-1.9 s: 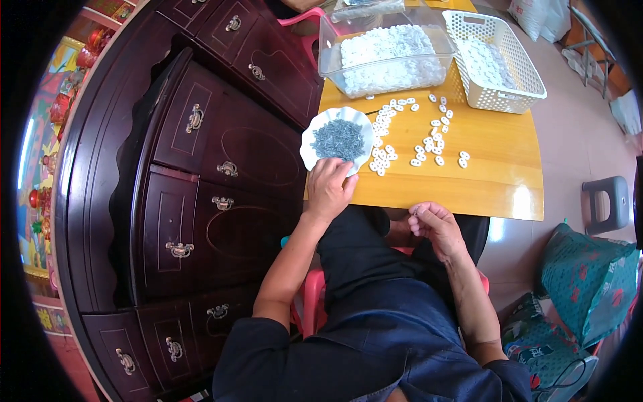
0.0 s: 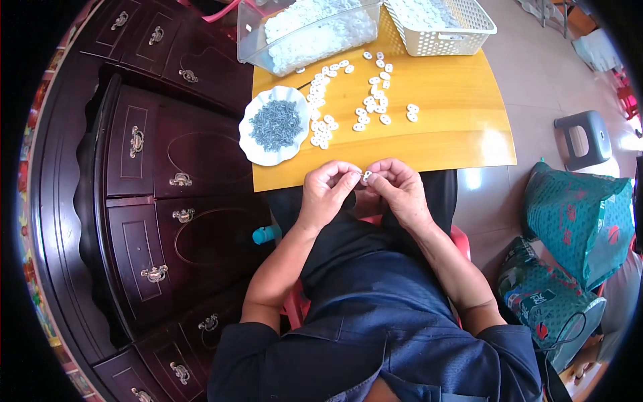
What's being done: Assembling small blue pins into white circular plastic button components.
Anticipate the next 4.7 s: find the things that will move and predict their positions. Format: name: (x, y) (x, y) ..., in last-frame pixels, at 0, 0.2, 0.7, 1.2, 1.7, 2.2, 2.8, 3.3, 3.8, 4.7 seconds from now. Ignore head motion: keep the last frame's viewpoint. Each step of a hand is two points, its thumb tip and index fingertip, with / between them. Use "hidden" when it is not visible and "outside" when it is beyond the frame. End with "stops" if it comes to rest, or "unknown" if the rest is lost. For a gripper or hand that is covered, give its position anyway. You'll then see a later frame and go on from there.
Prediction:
white oval plastic button piece: (367, 177) (366, 177) (366, 179) (378, 166) (379, 166) (377, 167) (378, 165) (377, 166) (376, 167) (372, 169)
white oval plastic button piece: (359, 128) (359, 128) (359, 128) (359, 128) (356, 129) (357, 140) (359, 157) (366, 162) (370, 165) (372, 166)
small blue pin: (360, 174) (360, 175) (364, 179) (374, 164) (374, 164) (373, 165) (374, 163) hidden hidden hidden
left hand: (356, 175)/(359, 175) (357, 176)/(358, 177) (359, 177)/(360, 178) (356, 150)/(354, 133) (362, 133)/(355, 127) (360, 143)/(353, 138) (361, 165)/(361, 150) (367, 170)/(368, 154) (370, 172)/(372, 158) (379, 177)/(378, 155)
right hand: (372, 175)/(370, 173) (370, 177)/(368, 175) (370, 181)/(368, 177) (380, 169)/(379, 163) (383, 167)/(381, 162) (382, 168)/(380, 162) (383, 166)/(381, 160) (381, 167)/(379, 162) (381, 168)/(378, 164) (379, 166)/(373, 169)

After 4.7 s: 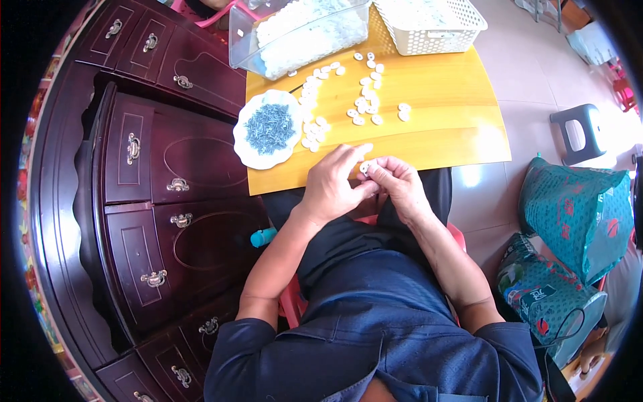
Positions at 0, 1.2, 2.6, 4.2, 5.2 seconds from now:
white oval plastic button piece: (366, 169) (367, 172) (365, 162) (382, 89) hidden
white oval plastic button piece: (365, 167) (366, 172) (364, 160) (384, 88) hidden
left hand: (372, 178)/(371, 155) (368, 179)/(368, 160) (364, 166)/(367, 151) (386, 94)/(389, 81) (384, 99)/(381, 100)

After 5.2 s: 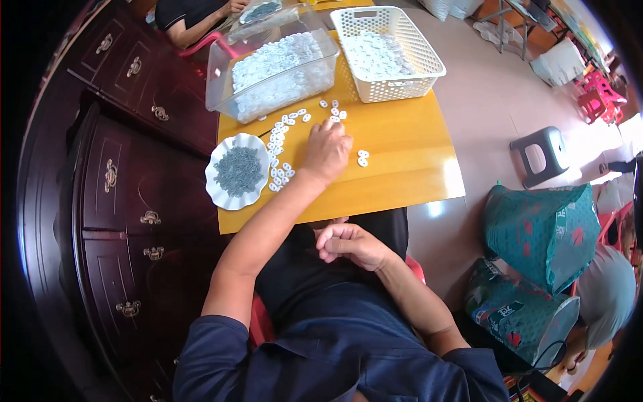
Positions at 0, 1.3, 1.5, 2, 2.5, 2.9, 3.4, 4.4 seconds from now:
small blue pin: hidden hidden hidden hidden hidden hidden (294, 223) (323, 233)
left hand: (347, 144)/(343, 146) (259, 200)/(252, 191) unknown
right hand: (326, 244)/(320, 247) (334, 231)/(331, 235) (334, 230)/(330, 235) (333, 231)/(329, 234) (332, 233)/(328, 236) (330, 232)/(326, 237) (325, 234)/(325, 236) (332, 231)/(331, 234)

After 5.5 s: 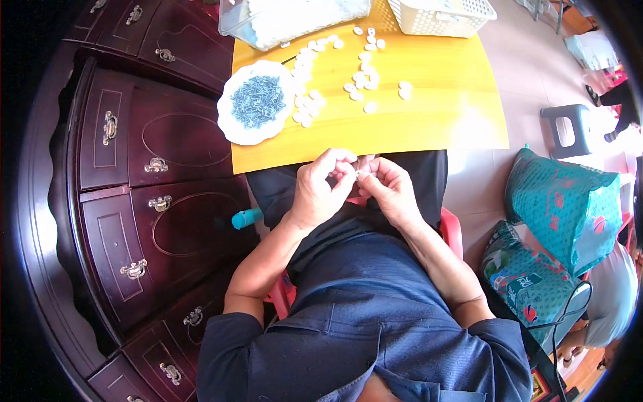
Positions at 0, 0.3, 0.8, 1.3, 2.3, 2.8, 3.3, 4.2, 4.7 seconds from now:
white oval plastic button piece: (358, 174) (364, 169) (371, 163) (374, 159) (380, 156) (371, 161) stops
white oval plastic button piece: (370, 107) (370, 107) (370, 107) (363, 119) (348, 144) (356, 158) (361, 159) stops
left hand: (351, 172)/(351, 160) (351, 169)/(352, 155) (361, 119)/(360, 109) (365, 109)/(361, 104) (348, 145)/(352, 141) (356, 163)/(358, 151) (358, 166)/(361, 153) stops
right hand: (362, 174)/(361, 177) (368, 168)/(367, 174) (380, 163)/(378, 164) (380, 160)/(376, 155) (385, 157)/(382, 151) (378, 161)/(374, 155) stops

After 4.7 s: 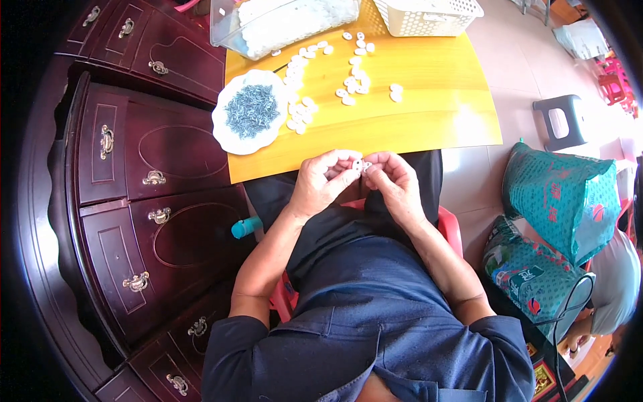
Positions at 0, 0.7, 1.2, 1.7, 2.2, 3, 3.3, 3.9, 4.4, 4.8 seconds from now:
left hand: (355, 172)/(357, 157) (360, 177)/(365, 158) (368, 173)/(368, 154) (366, 176)/(368, 159) (368, 173)/(371, 162) (363, 163)/(366, 154) (362, 125)/(363, 126) (305, 64)/(305, 62) (294, 82)/(294, 83) (306, 80)/(306, 82)
right hand: (371, 167)/(366, 162) (369, 166)/(362, 168) (377, 162)/(368, 164) (375, 164)/(366, 170) (373, 166)/(364, 175) (374, 163)/(365, 171) (363, 170)/(354, 180) stops

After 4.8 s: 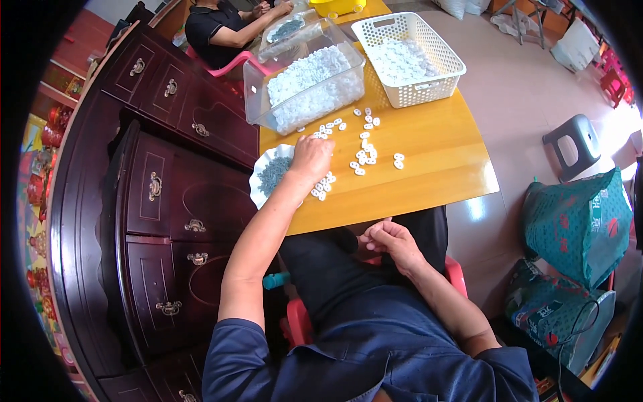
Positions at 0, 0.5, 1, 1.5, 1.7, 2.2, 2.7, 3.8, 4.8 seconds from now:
left hand: (326, 152)/(327, 153) (339, 151)/(336, 152) (346, 158)/(341, 161) (374, 226)/(373, 224) (370, 231)/(371, 225) (297, 203)/(295, 194) (313, 194)/(306, 182) (282, 179)/(280, 180) (291, 179)/(295, 179)
right hand: (373, 229)/(367, 236) (373, 227)/(368, 234) (374, 228)/(370, 234) (387, 218)/(376, 229) (381, 223)/(378, 230) (382, 224)/(381, 229) (383, 222)/(382, 228) (382, 223)/(383, 229) (379, 227)/(379, 232)

